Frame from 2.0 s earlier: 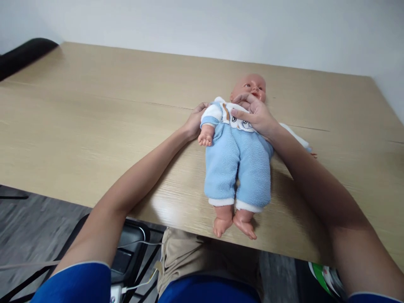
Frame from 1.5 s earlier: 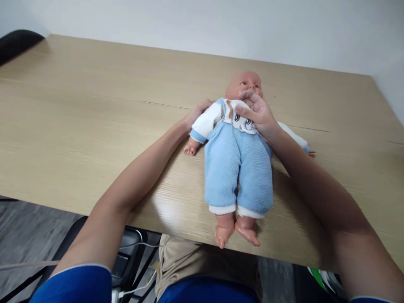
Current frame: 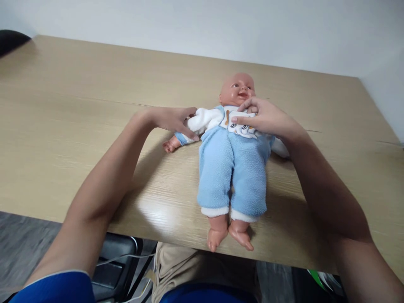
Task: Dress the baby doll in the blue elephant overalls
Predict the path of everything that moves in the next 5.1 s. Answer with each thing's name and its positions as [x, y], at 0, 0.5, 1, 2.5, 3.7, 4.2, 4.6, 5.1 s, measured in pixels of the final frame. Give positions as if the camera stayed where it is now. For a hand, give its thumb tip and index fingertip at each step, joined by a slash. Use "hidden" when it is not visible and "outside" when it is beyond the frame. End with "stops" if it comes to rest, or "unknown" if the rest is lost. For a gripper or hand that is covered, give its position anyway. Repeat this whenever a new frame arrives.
baby doll in a white top: [235, 141] [235, 142] [237, 146] [225, 146] stops
blue elephant overalls: [234, 160] [234, 161] [234, 164] [221, 164] stops
left hand: [199, 140]/[200, 124] [184, 141]/[180, 127] [267, 140]/[269, 127] [269, 122]/[255, 124] [255, 124]/[255, 121] [251, 113]/[252, 110] [245, 114]/[251, 109] [251, 117]/[252, 116]
right hand: [229, 121]/[237, 114] [234, 120]/[247, 120] unknown

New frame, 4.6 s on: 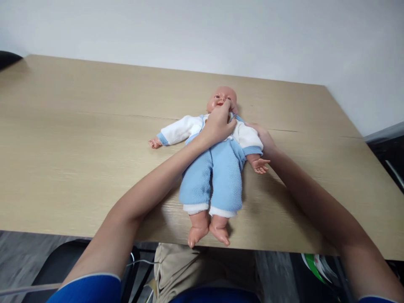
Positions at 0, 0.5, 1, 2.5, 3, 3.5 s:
left hand: [231, 119]/[236, 115] [237, 122]/[237, 121] [238, 123]/[239, 120] [246, 140]/[250, 135] [253, 140]/[256, 133] [251, 141]/[258, 131]

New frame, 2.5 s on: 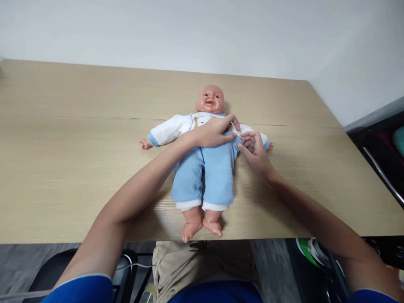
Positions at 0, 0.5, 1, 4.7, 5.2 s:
baby doll in a white top: [208, 146] [208, 146] [207, 146] hidden [192, 129]
blue elephant overalls: [205, 162] [205, 162] [204, 162] [166, 140] [190, 150]
left hand: [234, 136]/[237, 131] [240, 136]/[243, 129] [239, 137]/[245, 127] unknown
right hand: [236, 144]/[242, 137] [250, 148]/[256, 131] [264, 139]/[266, 123] [201, 135]/[200, 130] [208, 120]/[209, 119]

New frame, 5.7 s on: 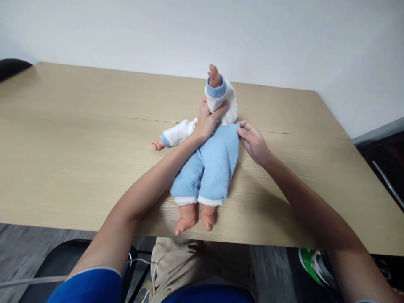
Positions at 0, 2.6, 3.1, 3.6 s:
baby doll in a white top: [213, 141] [237, 292] outside [188, 291]
blue elephant overalls: [210, 158] outside outside [218, 267]
right hand: [236, 128]/[236, 131] outside outside outside

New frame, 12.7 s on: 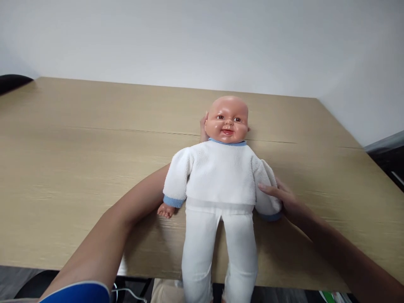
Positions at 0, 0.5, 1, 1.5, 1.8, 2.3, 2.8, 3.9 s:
baby doll in a white top: [222, 192] [218, 176] [220, 167] stops
right hand: [256, 181]/[251, 165] [259, 179]/[258, 158] [253, 180]/[262, 157] [253, 182]/[261, 162] stops

